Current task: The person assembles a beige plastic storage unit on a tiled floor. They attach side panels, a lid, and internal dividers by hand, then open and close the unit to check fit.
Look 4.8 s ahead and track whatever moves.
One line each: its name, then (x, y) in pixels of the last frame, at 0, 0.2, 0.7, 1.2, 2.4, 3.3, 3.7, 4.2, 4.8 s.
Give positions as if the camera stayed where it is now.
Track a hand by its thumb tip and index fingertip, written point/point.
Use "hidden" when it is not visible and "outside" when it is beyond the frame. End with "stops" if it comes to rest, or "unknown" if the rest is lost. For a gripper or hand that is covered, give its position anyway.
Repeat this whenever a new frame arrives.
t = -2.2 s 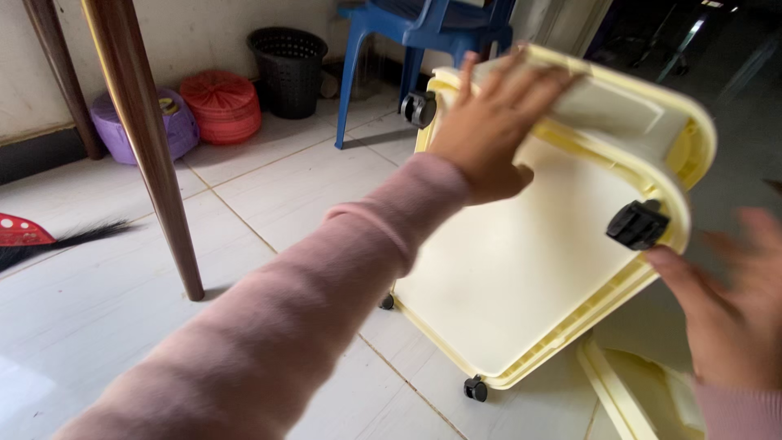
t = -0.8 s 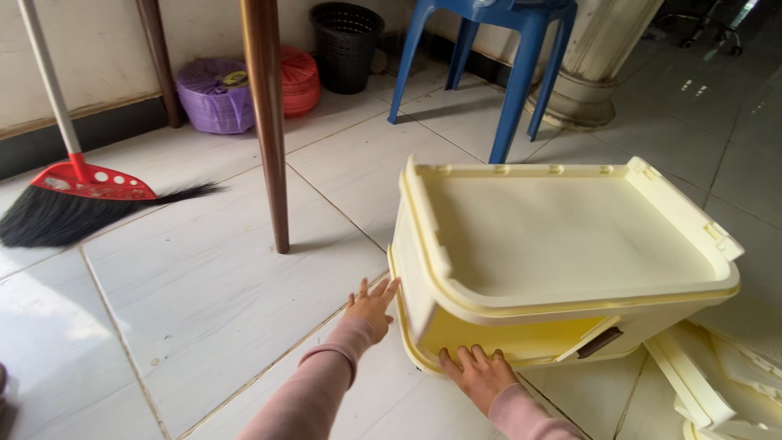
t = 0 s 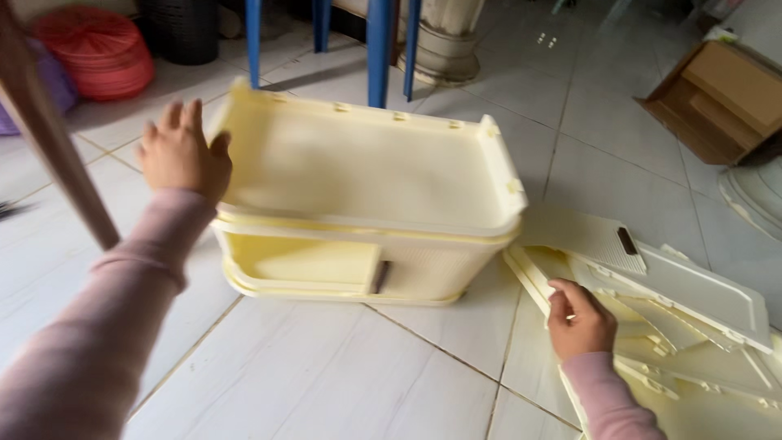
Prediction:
beige plastic storage unit on wheels: (367, 198) (326, 179) (373, 163) (377, 168) (287, 283) (287, 283) (287, 283) (381, 243) (418, 203)
ribbed sliding door with brown handle: (586, 238) (586, 238) (622, 249) (609, 241) (525, 205) outside (53, 228) (150, 285) (276, 298)
left hand: (226, 135)/(195, 99) (341, 207)/(324, 174) (410, 223)/(382, 178) (446, 200)/(410, 167) (374, 176)/(389, 172) (65, 152)/outside (62, 245)/(146, 236) (124, 307)/(178, 310) (260, 313)/(308, 313)
right hand: (559, 295)/(552, 281) (585, 285)/(581, 275) (578, 254)/(573, 257) (591, 257)/(597, 257) (631, 290)/(630, 247) (226, 240)/(236, 197) (187, 271)/(200, 226) (390, 297)/(405, 254) (472, 272)/(497, 271)

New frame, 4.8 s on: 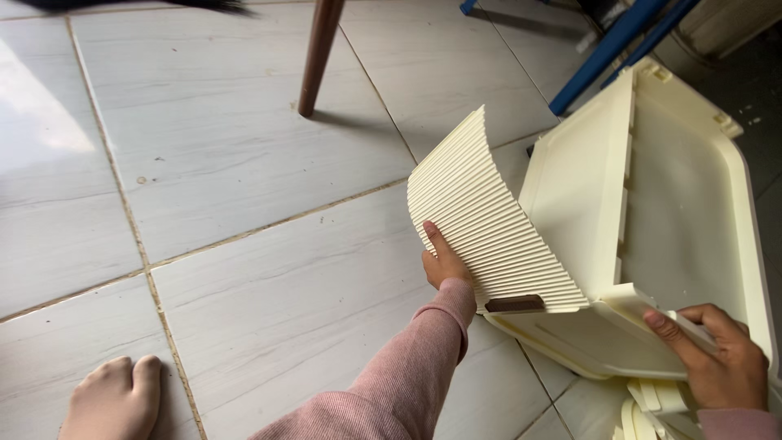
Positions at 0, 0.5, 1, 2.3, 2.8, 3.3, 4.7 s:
beige plastic storage unit on wheels: (638, 226) (620, 221) (615, 208) (612, 202) (621, 207) (623, 199) (630, 207)
ribbed sliding door with brown handle: (479, 226) (486, 220) (482, 219) (510, 242) (507, 226) (513, 231) (499, 245)
left hand: (424, 224)/(447, 248) (429, 218)/(459, 237) (432, 218)/(459, 239) (454, 241)/(470, 263) (450, 232)/(481, 247) (455, 229)/(470, 248) (433, 215)/(429, 245)
right hand: (651, 319)/(667, 332) (597, 305)/(628, 272) (566, 280)/(572, 270) (595, 286)/(599, 278) (597, 279)/(600, 271) (608, 293)/(607, 271) (587, 304)/(620, 241)

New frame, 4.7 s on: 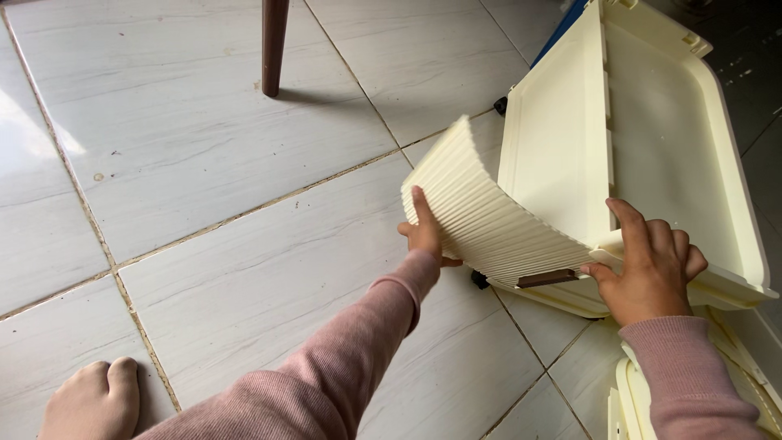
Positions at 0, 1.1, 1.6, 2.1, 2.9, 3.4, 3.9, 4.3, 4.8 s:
beige plastic storage unit on wheels: (623, 165) (626, 175) (634, 176) (632, 179) (626, 189) (632, 191) (614, 187) (610, 189) (609, 175)
ribbed sliding door with brown handle: (486, 218) (518, 227) (515, 210) (503, 209) (492, 186) (504, 198) (483, 159) stops
left hand: (415, 192)/(413, 223) (446, 202)/(429, 232) (471, 116)/(452, 112) (472, 106)/(450, 112) (494, 74)/(438, 74) (470, 113)/(429, 105) (506, 240)/(505, 216) (499, 275)/(500, 213) (499, 278)/(495, 210)
right hand: (581, 272)/(614, 202) (630, 277)/(652, 246) (629, 246)/(643, 206) (659, 269)/(673, 244) (626, 256)/(644, 231) (641, 269)/(661, 235) (620, 255)/(628, 231) (634, 280)/(636, 266) (601, 242)/(604, 228)

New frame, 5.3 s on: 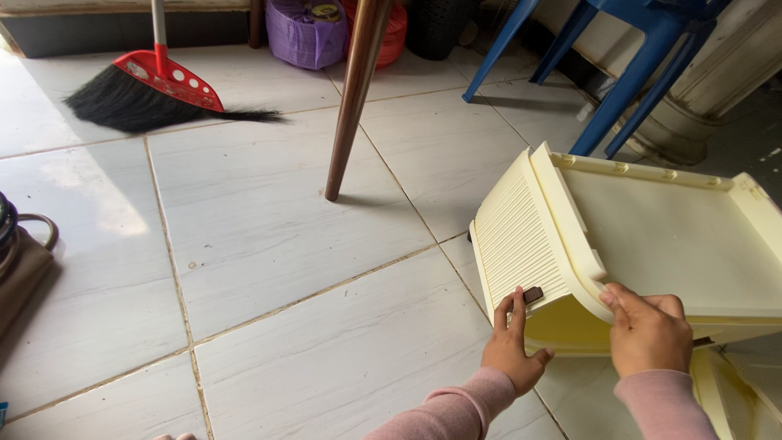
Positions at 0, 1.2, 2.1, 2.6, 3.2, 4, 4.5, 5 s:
beige plastic storage unit on wheels: (629, 251) (615, 262) (625, 283) (606, 271) (607, 269) (604, 278) (605, 279) (610, 281)
ribbed sliding door with brown handle: (513, 238) (483, 217) (468, 235) (467, 225) (467, 226) (469, 231) (475, 223) (479, 229)
left hand: (550, 354)/(511, 285) (486, 262)/(467, 253) (479, 264)/(456, 263) (474, 240)/(455, 241) (487, 246)/(460, 249) (468, 259)/(466, 253) (479, 251)/(471, 246) (488, 262)/(480, 259)
right hand: (610, 300)/(607, 286) (585, 291)/(584, 271) (543, 273)/(557, 262) (616, 315)/(622, 295) (602, 304)/(611, 292) (604, 313)/(608, 289) (644, 360)/(656, 348) (638, 350)/(651, 341)

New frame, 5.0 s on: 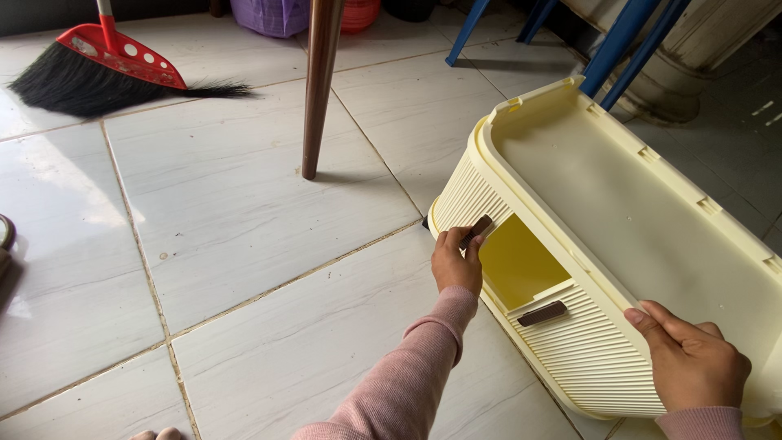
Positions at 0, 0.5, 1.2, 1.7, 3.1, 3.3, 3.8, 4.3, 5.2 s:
beige plastic storage unit on wheels: (605, 251) (600, 251) (599, 251) (608, 251) (612, 241) (627, 239) (621, 240) (594, 251) (560, 246)
ribbed sliding door with brown handle: (468, 204) (467, 191) (480, 204) (489, 213) (501, 219) (518, 214) (609, 230) stops
left hand: (478, 238)/(470, 235) (471, 224)/(473, 208) (495, 257)/(499, 241) (533, 310)/(507, 251) (547, 306)/(520, 266) (563, 297)/(532, 257) (543, 216)/(551, 176) (519, 188)/(519, 146) (677, 422)/(692, 380)
right hand: (635, 320)/(648, 310) (623, 311)/(636, 300) (615, 301)/(626, 290) (616, 296)/(625, 288) (629, 296)/(646, 282) (652, 308)/(675, 282) (743, 357)/(756, 326) (674, 377)/(696, 346) (699, 366)/(766, 354)

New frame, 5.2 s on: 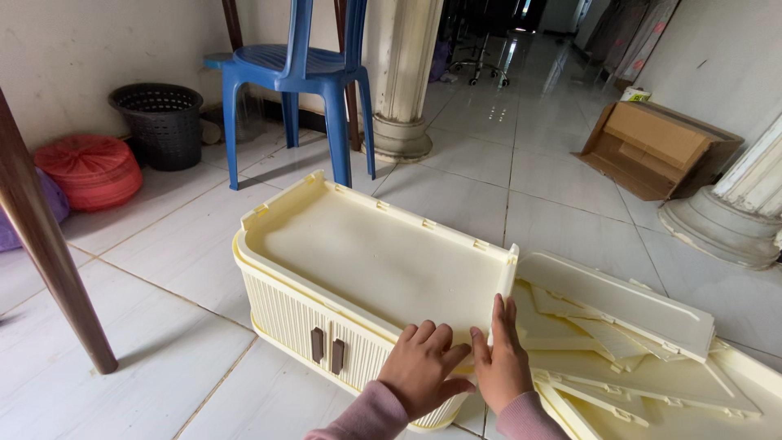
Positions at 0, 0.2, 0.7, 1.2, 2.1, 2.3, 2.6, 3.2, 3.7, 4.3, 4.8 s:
beige plastic storage unit on wheels: (373, 291) (346, 294) (307, 287) (335, 293) (335, 293) (335, 293) (335, 293) (335, 293) (335, 293) (335, 293) (283, 353)
long flat beige panel with clips: (617, 303) (617, 303) (617, 303) (617, 303) (596, 282) (603, 286) (640, 277) (558, 187) (351, 143) (421, 157) (391, 143)
left hand: (471, 390)/(465, 351) (466, 373)/(457, 340) (485, 350)/(464, 299) (607, 357)/(603, 323) (579, 386)/(563, 351) (575, 385)/(561, 352) (596, 365)/(582, 339) (407, 186)/(385, 164) (263, 222)/(247, 182) (221, 291)/(182, 220) (157, 309)/(133, 304)
right hand: (474, 331)/(498, 296) (466, 320)/(484, 285) (492, 306)/(490, 291) (590, 319)/(585, 310) (662, 321)/(666, 331) (668, 333)/(678, 339) (728, 309)/(719, 307) (698, 283)/(687, 249) (434, 163)/(469, 182) (457, 210)/(468, 183) (479, 224)/(476, 199)

